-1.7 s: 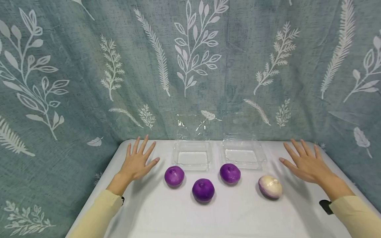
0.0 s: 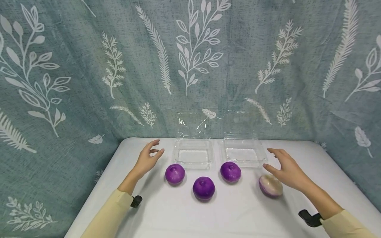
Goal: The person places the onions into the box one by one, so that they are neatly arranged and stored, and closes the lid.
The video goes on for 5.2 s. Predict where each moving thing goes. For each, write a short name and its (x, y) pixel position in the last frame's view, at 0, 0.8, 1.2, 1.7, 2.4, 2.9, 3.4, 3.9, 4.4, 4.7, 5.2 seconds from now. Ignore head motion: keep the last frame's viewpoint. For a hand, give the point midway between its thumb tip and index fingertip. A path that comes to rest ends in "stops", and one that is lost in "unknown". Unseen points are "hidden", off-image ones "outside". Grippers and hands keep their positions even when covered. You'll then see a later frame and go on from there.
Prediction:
dark purple onion: (204, 188) (204, 188) (204, 188) (204, 188) (203, 188) (205, 180) (203, 168) (199, 159) (194, 155) (192, 153) (188, 152)
left hand: (168, 144) (173, 145) (176, 149) (179, 151) stops
right hand: (267, 155) (232, 166) (218, 175) (208, 181) (204, 182) (206, 176) (204, 164) (200, 156) (196, 151) (194, 149) (191, 148)

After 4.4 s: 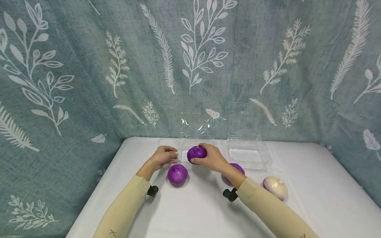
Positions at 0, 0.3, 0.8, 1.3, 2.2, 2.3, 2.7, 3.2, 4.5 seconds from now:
dark purple onion: (197, 155) (195, 153) (191, 152) stops
right hand: (199, 151) (197, 149) (194, 149) (192, 149) (194, 151) (195, 151) (201, 153) (200, 160) (185, 173)

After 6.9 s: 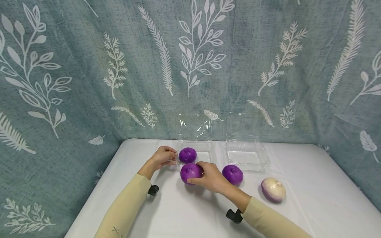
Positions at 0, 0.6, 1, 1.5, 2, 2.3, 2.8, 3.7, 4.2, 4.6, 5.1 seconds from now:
light purple onion: (191, 174) (202, 163) (206, 158) (207, 153) (206, 152) (205, 153) stops
right hand: (195, 171) (206, 161) (210, 157) (211, 151) (209, 149) (208, 150) (208, 151) (210, 148) (215, 133) (214, 129) (214, 126)

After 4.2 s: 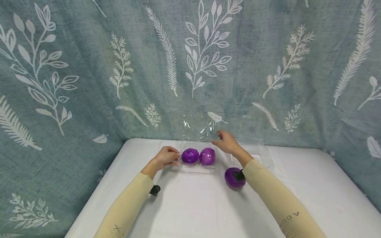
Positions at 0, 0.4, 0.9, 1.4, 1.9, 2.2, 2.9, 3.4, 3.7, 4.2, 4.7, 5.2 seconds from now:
right hand: (218, 135) (218, 130) (218, 128) (219, 127) (222, 129) (223, 131) (222, 138) (221, 146) (221, 149) (221, 155) (221, 157) (219, 158)

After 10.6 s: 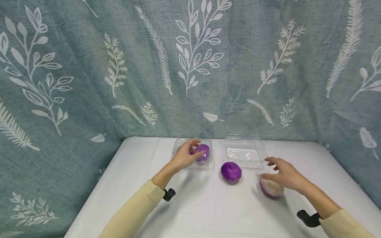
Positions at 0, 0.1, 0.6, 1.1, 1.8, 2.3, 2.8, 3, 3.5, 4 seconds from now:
white and purple onion: (271, 186) (271, 186) (271, 186) (272, 187) (272, 186) (272, 186) (272, 171) (268, 167) (258, 159) (252, 155)
left hand: (206, 147) (209, 146) (221, 142) (227, 143) (226, 146) stops
right hand: (264, 166) (267, 168) (271, 178) (270, 181) (270, 181) (271, 181) (271, 168) (267, 163) (259, 156) (254, 152)

